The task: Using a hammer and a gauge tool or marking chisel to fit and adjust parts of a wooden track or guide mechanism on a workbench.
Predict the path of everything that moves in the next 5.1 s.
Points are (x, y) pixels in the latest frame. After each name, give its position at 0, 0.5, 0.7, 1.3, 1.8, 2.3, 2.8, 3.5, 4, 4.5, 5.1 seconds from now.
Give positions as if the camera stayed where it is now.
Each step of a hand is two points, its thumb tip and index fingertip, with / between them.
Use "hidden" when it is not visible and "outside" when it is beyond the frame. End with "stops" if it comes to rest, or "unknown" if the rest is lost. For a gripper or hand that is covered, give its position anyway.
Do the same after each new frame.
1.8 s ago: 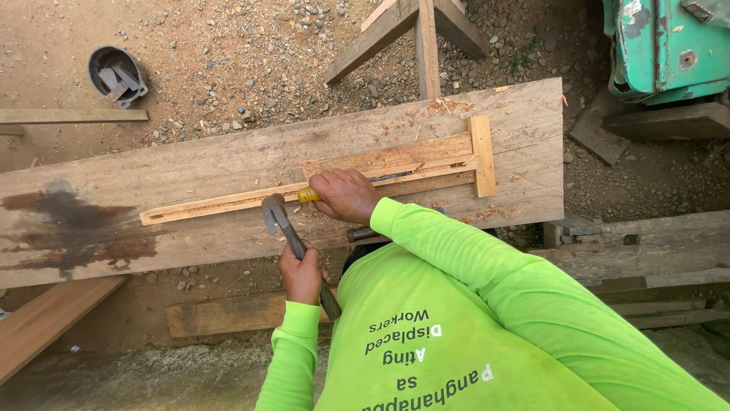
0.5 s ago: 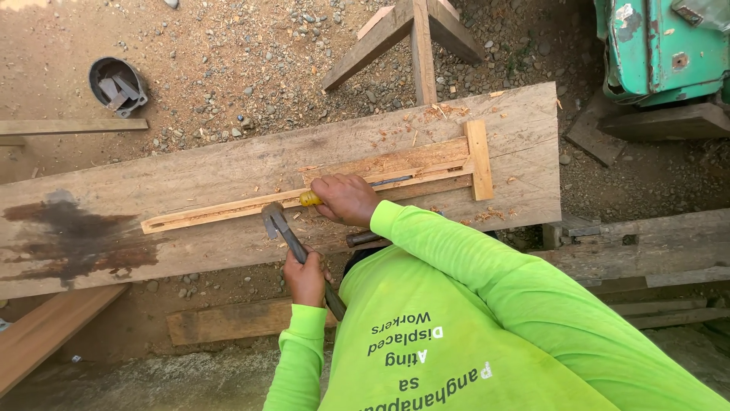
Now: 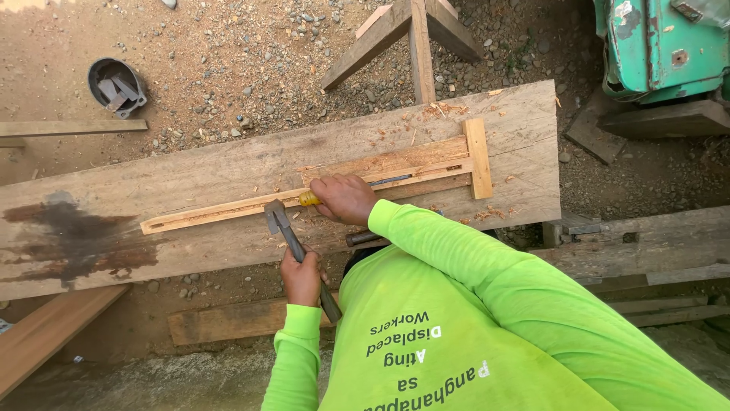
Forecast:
yellow-handled screwdriver-like chisel: (354, 188) (355, 186) (356, 187) (358, 189) (358, 188) (359, 188) (359, 186) (361, 185) (364, 186) (367, 186) (371, 190)
right hand: (321, 208)/(321, 190) (321, 205)/(322, 188) (323, 206)/(323, 190) (324, 210)/(327, 193) (325, 207)/(326, 190) (327, 208)/(328, 191) (326, 206)/(327, 189) (327, 203)/(330, 187) (331, 203)/(333, 189) (334, 203)/(336, 188) (341, 216)/(342, 196)

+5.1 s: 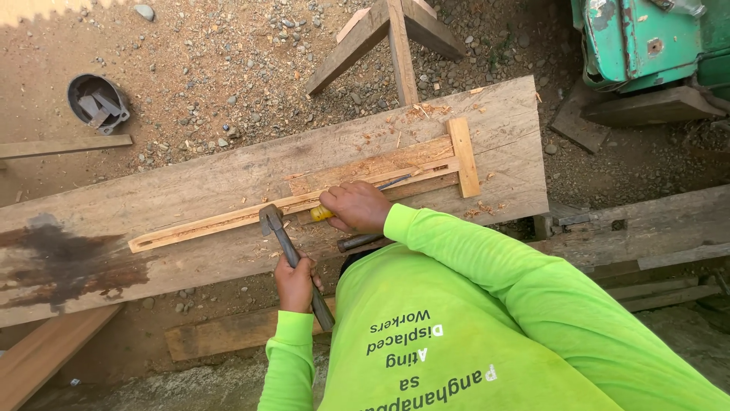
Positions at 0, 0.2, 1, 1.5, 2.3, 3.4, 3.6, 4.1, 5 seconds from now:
claw hammer: (291, 255) (287, 257) (291, 253) (296, 252) (302, 252) (304, 254) (308, 253) (313, 260) (296, 313)
yellow-handled screwdriver-like chisel: (360, 195) (354, 195) (356, 184) (353, 186) (377, 185) (510, 155) (498, 162) (443, 221) (325, 224)
left hand: (311, 261)/(305, 256) (307, 263)/(301, 259) (309, 258)/(305, 254) (313, 258)/(309, 254) (319, 258)/(314, 254) (319, 260)/(313, 257) (323, 261)/(318, 256) (325, 269)/(322, 268) (313, 319)/(310, 315)
right hand: (332, 224)/(331, 204) (321, 226)/(320, 205) (322, 202)/(323, 186) (319, 205)/(318, 189) (343, 209)/(343, 193) (444, 164)/(471, 144) (447, 157)/(461, 148) (401, 223)/(407, 199) (296, 265)/(297, 244)

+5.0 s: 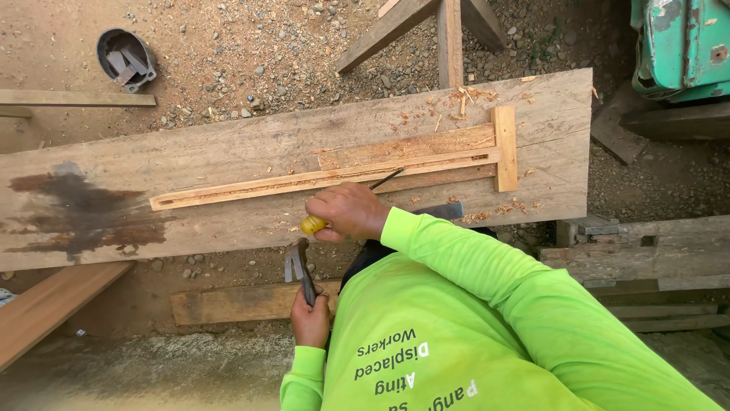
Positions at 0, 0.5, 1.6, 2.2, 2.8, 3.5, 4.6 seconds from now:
claw hammer: (308, 288) (305, 280) (300, 235) (298, 251) (288, 262) (294, 236) (289, 238)
yellow-handled screwdriver-like chisel: (351, 199) (354, 189) (355, 170) (350, 180) stops
left hand: (325, 296)/(321, 291) (320, 287)/(319, 282) (318, 241)/(312, 235) (319, 254)/(312, 249) (311, 259)/(304, 254) (313, 240)/(308, 236) (307, 241)/(303, 240)
right hand: (318, 236)/(321, 215) (318, 221)/(323, 199) (320, 201)/(329, 181) (314, 211)/(320, 194) (315, 217)/(322, 200) (310, 201)/(317, 185) (309, 201)/(315, 188)

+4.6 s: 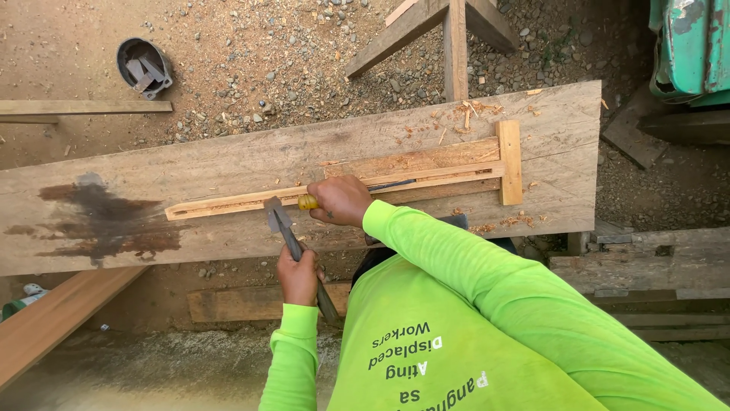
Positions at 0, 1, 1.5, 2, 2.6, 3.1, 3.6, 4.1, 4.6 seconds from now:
claw hammer: (294, 249) (294, 263) (295, 251) (297, 250) (295, 249) (297, 250) (307, 256) (295, 272) (306, 260)
left hand: (311, 251)/(308, 251) (310, 263)/(305, 260) (313, 256)/(308, 252) (315, 257)/(308, 253) (313, 255)/(308, 251) (314, 256)/(309, 253) (324, 261)/(319, 258) (316, 275)/(310, 270) (324, 267)/(318, 264)
right hand: (313, 213)/(319, 200) (312, 225)/(318, 207) (308, 216)/(316, 199) (308, 208)/(316, 194) (310, 212)/(316, 198) (312, 219)/(320, 203) (329, 215)/(337, 200) (315, 231)/(323, 215) (320, 227)/(328, 211)

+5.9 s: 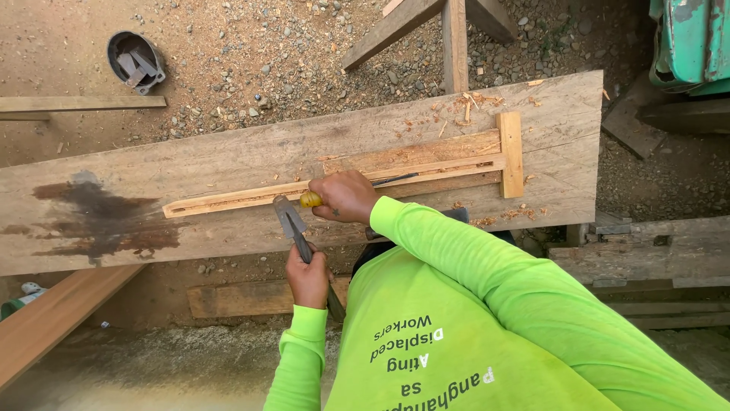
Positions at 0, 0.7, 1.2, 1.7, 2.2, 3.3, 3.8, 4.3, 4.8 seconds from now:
claw hammer: (303, 250) (310, 240) (302, 238) (289, 235) (293, 234) (303, 242) (290, 240) (302, 235) (291, 242)
yellow-handled screwdriver-like chisel: (356, 187) (369, 179) (360, 182) (353, 175) (353, 175) (357, 180) (358, 179) (366, 177) (359, 182)
left hand: (321, 253)/(316, 251) (325, 247)/(321, 244) (318, 243)/(314, 238) (306, 240)/(301, 234) (311, 239)/(306, 233) (320, 248)/(315, 245) (308, 242)/(304, 240) (321, 239)/(316, 237) (310, 246)/(306, 242)
right hand: (315, 213)/(320, 198) (329, 205)/(335, 192) (321, 206)/(328, 190) (313, 199)/(319, 181) (312, 197)/(316, 180) (316, 203)/(323, 187) (316, 201)/(323, 185) (324, 202)/(331, 187) (318, 206)/(324, 189)

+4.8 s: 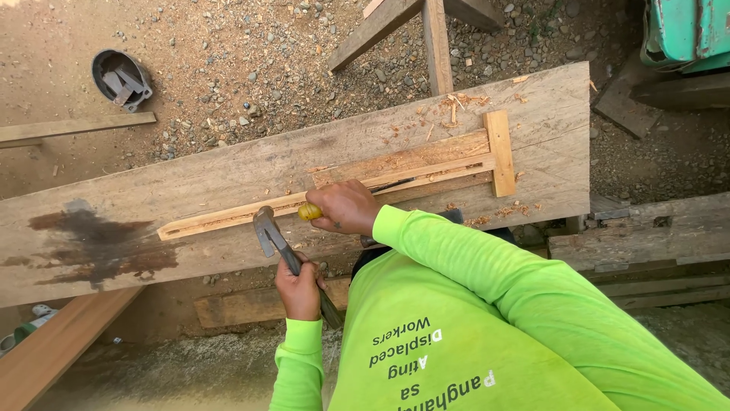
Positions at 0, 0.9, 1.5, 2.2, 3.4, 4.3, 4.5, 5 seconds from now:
claw hammer: (292, 261) (309, 258) (305, 256) (320, 248) (333, 302) (304, 316) (273, 299) (242, 283)
yellow-handled screwdriver-like chisel: (354, 196) (359, 196) (365, 196) (373, 188) (473, 186) (470, 215) (442, 221) (319, 243)
left hand: (311, 263)/(306, 260) (326, 263)/(321, 260) (322, 258)/(317, 255) (334, 254)/(331, 252) (350, 301)/(349, 302) (317, 316)/(313, 317) (286, 303)/(283, 306) (254, 288)/(248, 291)
right hand: (315, 224)/(319, 206) (318, 223)/(324, 206) (324, 220)/(329, 203) (332, 217)/(337, 201) (426, 213)/(436, 198) (421, 202)/(453, 153) (395, 200)/(434, 157) (290, 277)/(288, 254)

